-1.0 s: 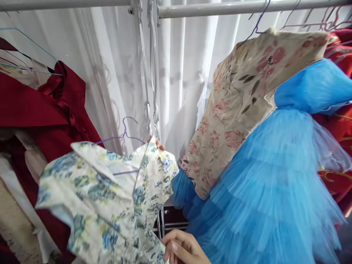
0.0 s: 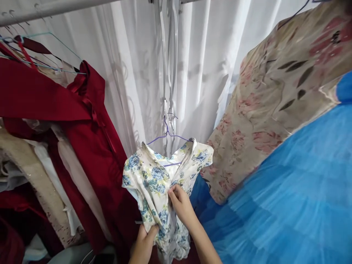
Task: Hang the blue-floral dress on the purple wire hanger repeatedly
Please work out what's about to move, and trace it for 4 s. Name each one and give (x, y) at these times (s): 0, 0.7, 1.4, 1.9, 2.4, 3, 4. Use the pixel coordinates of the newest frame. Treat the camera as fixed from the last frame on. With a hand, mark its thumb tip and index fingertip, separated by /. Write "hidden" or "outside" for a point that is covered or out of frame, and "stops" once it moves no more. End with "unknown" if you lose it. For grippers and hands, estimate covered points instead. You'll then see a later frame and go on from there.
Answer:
white dress with blue floral print: (165, 199) (173, 186) (160, 180) (165, 173) (174, 199) (185, 231) (200, 184)
left hand: (154, 224)/(153, 220) (170, 203)/(167, 200) (154, 156)/(154, 147) (135, 131)/(137, 134) (147, 171)/(149, 173) (175, 228)/(176, 221) (187, 192)/(191, 187)
right hand: (168, 188)/(171, 195) (173, 186)/(173, 195) (167, 146)/(166, 151) (167, 162)/(171, 168) (166, 206)/(167, 201) (186, 209)/(185, 213) (209, 144)/(213, 149)

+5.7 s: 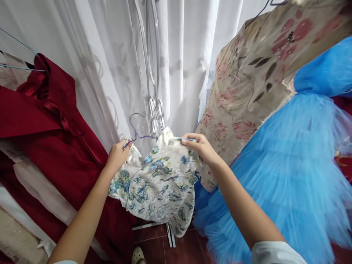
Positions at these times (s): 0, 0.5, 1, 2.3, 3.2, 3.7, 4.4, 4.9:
white dress with blue floral print: (161, 183) (135, 224) (168, 196) (170, 188) (162, 183) (170, 186) (201, 229) (172, 199)
purple wire hanger: (142, 142) (143, 180) (171, 142) (165, 146) stops
left hand: (132, 144)/(128, 150) (163, 151)/(172, 169) (126, 180)/(142, 175) unknown
right hand: (185, 142)/(183, 146) (187, 189)/(183, 189) (215, 155)/(209, 161) (170, 198)/(169, 209) (162, 154)/(161, 161) (166, 178)/(165, 187) (201, 196)/(206, 201) (180, 145)/(183, 148)

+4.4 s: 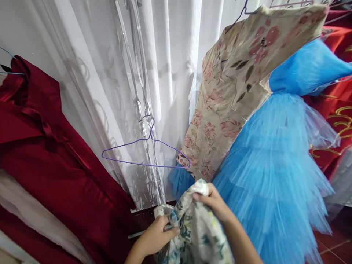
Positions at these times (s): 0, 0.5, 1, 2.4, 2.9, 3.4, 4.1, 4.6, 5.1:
white dress with blue floral print: (193, 231) (163, 203) (147, 177) hidden (153, 199) (148, 200) (156, 186) (151, 190) (156, 183)
purple wire hanger: (149, 150) (149, 150) (141, 142) hidden (144, 149) stops
left hand: (178, 228)/(178, 216) (138, 196)/(139, 204) (109, 155)/(111, 155) unknown
right hand: (191, 197)/(197, 202) (170, 146)/(173, 150) (170, 145)/(171, 148) unknown

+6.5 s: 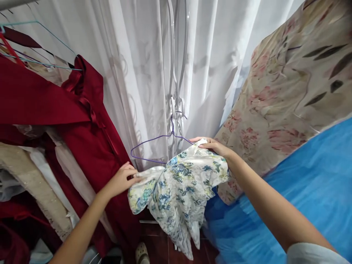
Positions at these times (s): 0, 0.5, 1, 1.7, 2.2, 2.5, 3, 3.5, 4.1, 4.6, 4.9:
white dress with blue floral print: (179, 194) (168, 184) (173, 196) (181, 197) (173, 190) (172, 192) (179, 191) (190, 196) (180, 178) (196, 184) (206, 222)
purple wire hanger: (169, 147) (170, 142) (146, 150) (194, 144) (185, 147) stops
left hand: (141, 177)/(139, 179) (141, 140)/(139, 129) (145, 139)/(144, 150) (137, 162)/(151, 158) (161, 196)/(157, 190) (157, 198)/(154, 192) (184, 209)/(187, 206) (177, 174)/(177, 165) (130, 136)/(132, 138) (166, 179)/(164, 177) (189, 193)/(191, 199)
right hand: (198, 148)/(190, 142) (199, 154)/(194, 149) (198, 162)/(184, 168) (236, 164)/(227, 167) (214, 192)/(213, 192) (176, 191)/(177, 201) (183, 189)/(181, 200) (188, 151)/(183, 159) (177, 169)/(179, 179) (192, 182)/(192, 188) (187, 198)/(183, 189)

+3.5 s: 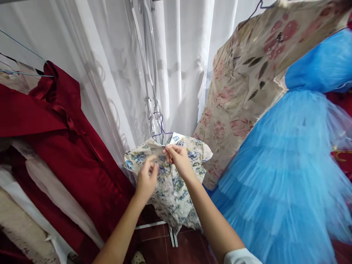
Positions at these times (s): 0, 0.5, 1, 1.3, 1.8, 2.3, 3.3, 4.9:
white dress with blue floral print: (171, 183) (163, 171) (178, 175) (187, 205) (187, 218) (179, 204) (163, 173) hidden
left hand: (159, 168)/(159, 159) (112, 139)/(114, 141) (152, 175)/(151, 174) (172, 183)/(175, 188) (171, 223)/(173, 214) (150, 219)/(152, 204) (130, 136)/(129, 132) unknown
right hand: (166, 145)/(163, 152) (160, 163)/(162, 172) (174, 173)/(175, 179) (170, 188)/(167, 181) (184, 189)/(182, 196) (199, 150)/(199, 151) (184, 148)/(181, 147) unknown

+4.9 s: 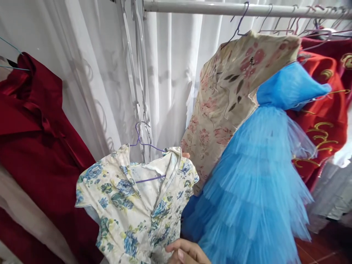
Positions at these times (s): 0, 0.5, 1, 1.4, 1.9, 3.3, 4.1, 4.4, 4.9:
white dress with blue floral print: hidden hidden (148, 207) (148, 206) (154, 195) (155, 208) (174, 192) (162, 193) (145, 174)

